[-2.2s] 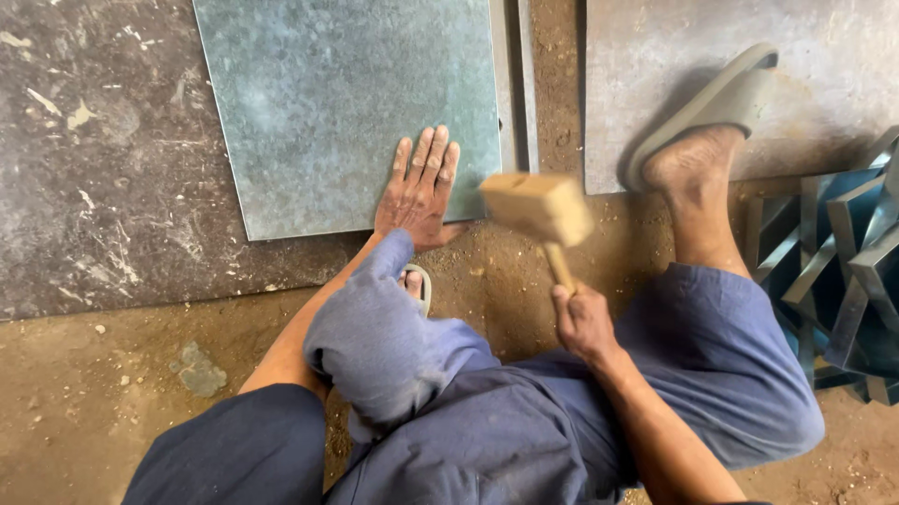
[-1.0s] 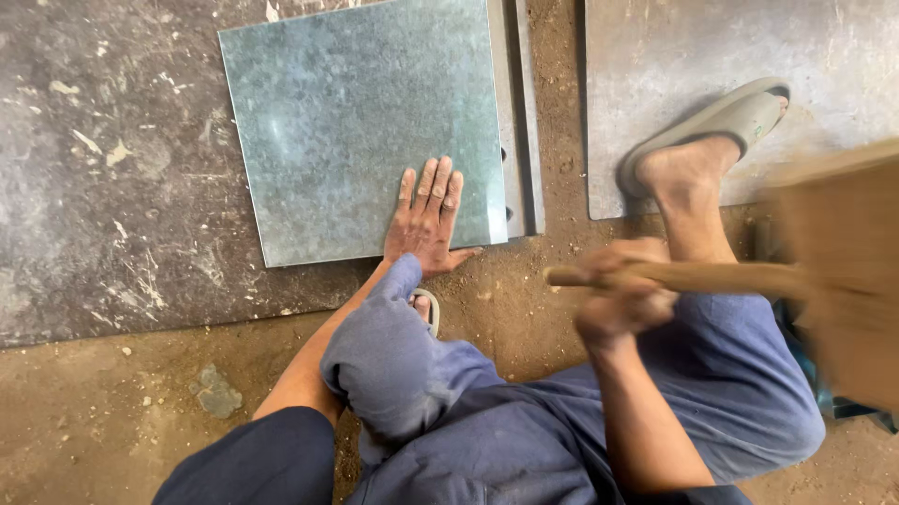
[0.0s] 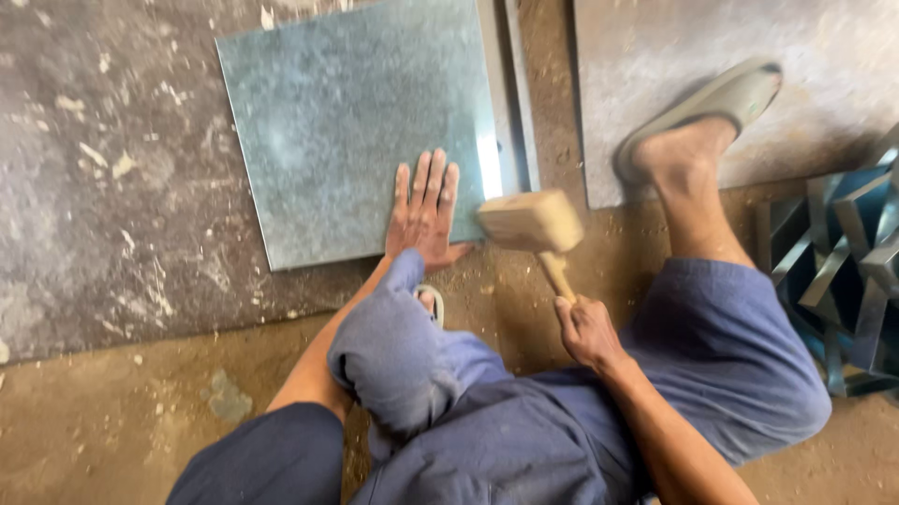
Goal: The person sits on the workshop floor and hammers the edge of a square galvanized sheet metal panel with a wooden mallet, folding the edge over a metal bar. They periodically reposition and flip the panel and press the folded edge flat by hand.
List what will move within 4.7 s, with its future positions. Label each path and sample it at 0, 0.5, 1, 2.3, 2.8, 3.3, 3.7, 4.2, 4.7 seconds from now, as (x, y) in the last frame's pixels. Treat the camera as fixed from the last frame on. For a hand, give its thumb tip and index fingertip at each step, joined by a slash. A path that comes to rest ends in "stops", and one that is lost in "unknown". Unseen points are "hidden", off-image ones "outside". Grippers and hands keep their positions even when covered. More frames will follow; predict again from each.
wooden mallet: (541, 241) (557, 141) (544, 89) (535, 136) (800, 153) (529, 68) (589, 23) (728, 57) (571, 149)
left hand: (474, 248)/(447, 166) (476, 156)/(423, 73) (477, 165)/(424, 70) (452, 176)/(440, 74) (449, 174)/(439, 70) (449, 174)/(436, 72) (449, 168)/(435, 64) (449, 167)/(435, 65) (442, 165)/(436, 69)
right hand: (569, 295)/(571, 314) (563, 204)/(555, 232) (559, 144)/(553, 172) (550, 220)/(544, 246) (590, 220)/(567, 238) (560, 160)/(541, 189) (566, 129)/(549, 158) (593, 152)/(567, 170) (555, 236)/(548, 265)

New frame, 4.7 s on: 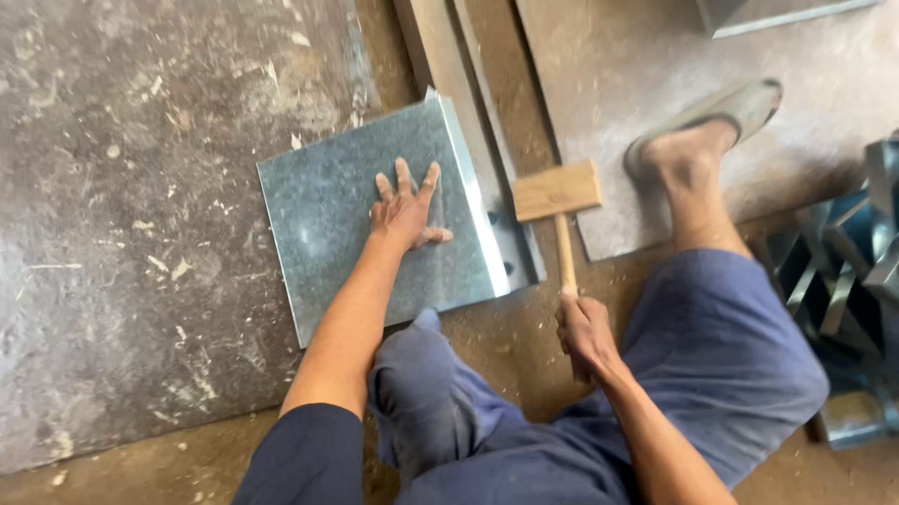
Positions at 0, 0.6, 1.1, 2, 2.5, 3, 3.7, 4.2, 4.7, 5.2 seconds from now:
wooden mallet: (560, 215) (535, 240) (537, 246) (588, 253) (664, 290) (726, 271) (700, 183) (508, 171) (620, 112) (521, 117)
left hand: (447, 242)/(433, 165) (510, 382)/(523, 354) (476, 359)/(488, 333) (473, 190)/(471, 164) (471, 189)/(470, 168) (459, 173)/(451, 142) (446, 171)/(431, 134) (444, 169)/(425, 133) stops
right hand: (559, 293)/(557, 322) (543, 300)/(548, 336) (547, 309)/(552, 347) (599, 332)/(580, 352) (596, 368)/(580, 395) (627, 348)/(606, 366) (610, 268)/(583, 285) (557, 232)/(548, 253) (558, 201)/(551, 215) (532, 186)/(529, 220)

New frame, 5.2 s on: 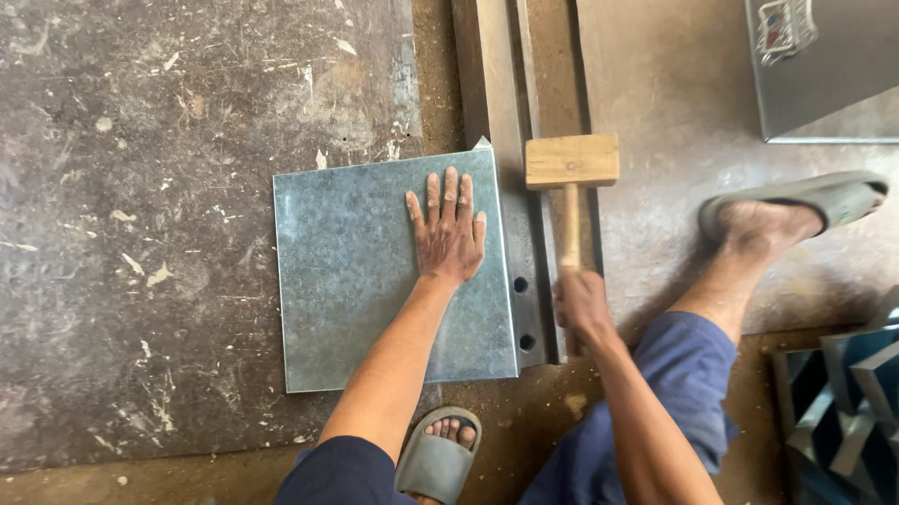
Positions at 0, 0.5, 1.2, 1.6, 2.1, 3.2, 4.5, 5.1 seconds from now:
wooden mallet: (572, 188) (544, 181) (550, 149) (548, 153) (568, 163) (586, 242) (568, 316) (615, 369)
right hand: (569, 261)/(558, 296) (556, 284)/(554, 310) (551, 258)/(554, 280) (540, 256)/(545, 275) (552, 282)/(553, 301) (556, 340)/(557, 360) (563, 408)/(563, 416) (569, 437)/(569, 443)

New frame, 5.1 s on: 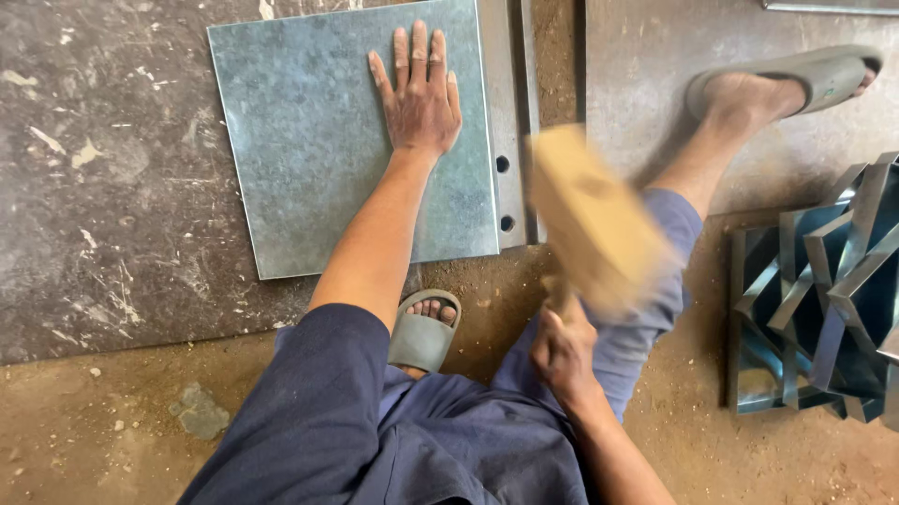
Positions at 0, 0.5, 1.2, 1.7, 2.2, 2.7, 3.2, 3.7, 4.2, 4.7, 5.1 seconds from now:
wooden mallet: (593, 238) (634, 224) (620, 282) (530, 267) (611, 226) (558, 254) (687, 235) (588, 187) (682, 143) (594, 110) (656, 85)
left hand: (451, 79)/(435, 31) (470, 257)/(462, 170) (464, 269)/(457, 186) (460, 265)/(456, 182) (478, 242)/(467, 173) (475, 98)/(451, 47) (473, 98)/(451, 45) (473, 101)/(451, 47) (468, 96)/(447, 43) stops
right hand: (546, 303)/(545, 310) (574, 322)/(557, 325) (556, 334)/(549, 341) (548, 345)/(548, 351) (595, 317)/(573, 333) (581, 317)/(564, 337) (617, 289)/(593, 309) (596, 248)/(574, 273) (626, 202)/(596, 222) (587, 177)/(568, 195) (589, 149)/(574, 169)

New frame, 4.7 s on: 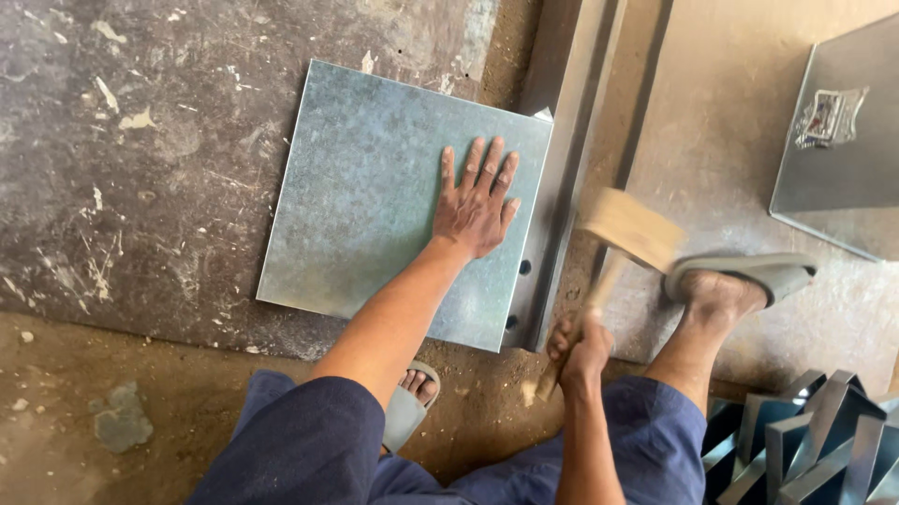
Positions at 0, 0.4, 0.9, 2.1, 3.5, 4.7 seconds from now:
wooden mallet: (618, 252) (678, 254) (599, 199) (609, 314) (703, 470) (703, 470)
square galvanized sheet metal panel: (405, 206) (405, 207) (405, 209) (408, 207) (449, 229) (406, 221)
left hand: (515, 203)/(511, 153) (515, 203)/(511, 153) (514, 204)/(511, 153) (480, 206)/(480, 174) (349, 218)/(345, 222) (301, 204)/(288, 202)
right hand: (596, 308)/(575, 318) (605, 285)/(587, 296) (589, 254)/(573, 270) (585, 334)/(576, 346) outside outside

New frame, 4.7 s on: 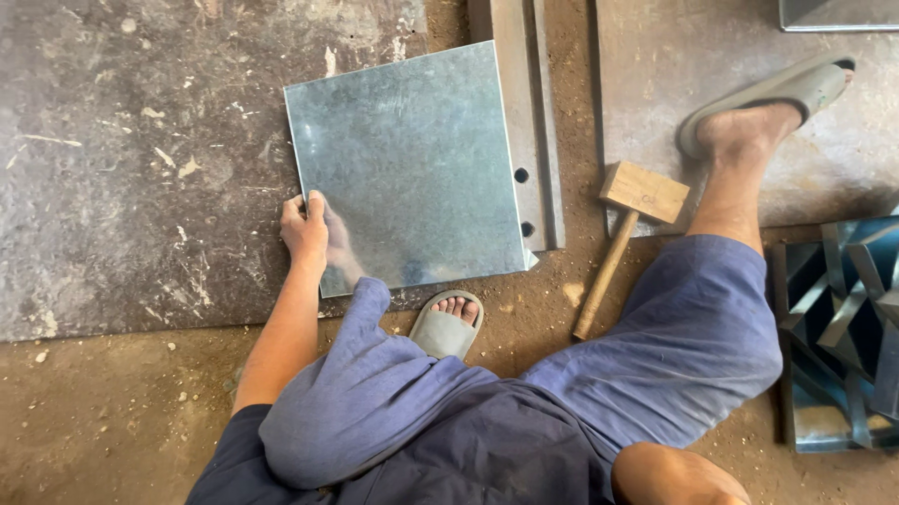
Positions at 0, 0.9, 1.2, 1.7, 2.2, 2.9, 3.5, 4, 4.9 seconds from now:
wooden mallet: (632, 216) (632, 216) (632, 216) (634, 202) (644, 201) (646, 252) (675, 243) (572, 243) (539, 253)
square galvanized sheet metal panel: (407, 174) (410, 174) (407, 171) (407, 174) (401, 156) (404, 156) (404, 157) (398, 160) (407, 161)
left hand: (315, 184)/(309, 190) (318, 185)/(308, 187) (322, 202)/(293, 180) (506, 294)/(524, 249) (504, 269)/(513, 235) (501, 268)/(520, 207) (500, 268)/(519, 209) (503, 271)/(522, 207) (511, 268)/(527, 204)
right hand: (695, 99)/(655, 119) (666, 295)/(644, 310) (534, 276)/(555, 259) (589, 254)/(613, 249) (605, 285)/(593, 311) (568, 355)/(567, 383) (609, 343)/(587, 370) (595, 330)/(585, 362) (598, 333)/(584, 364)

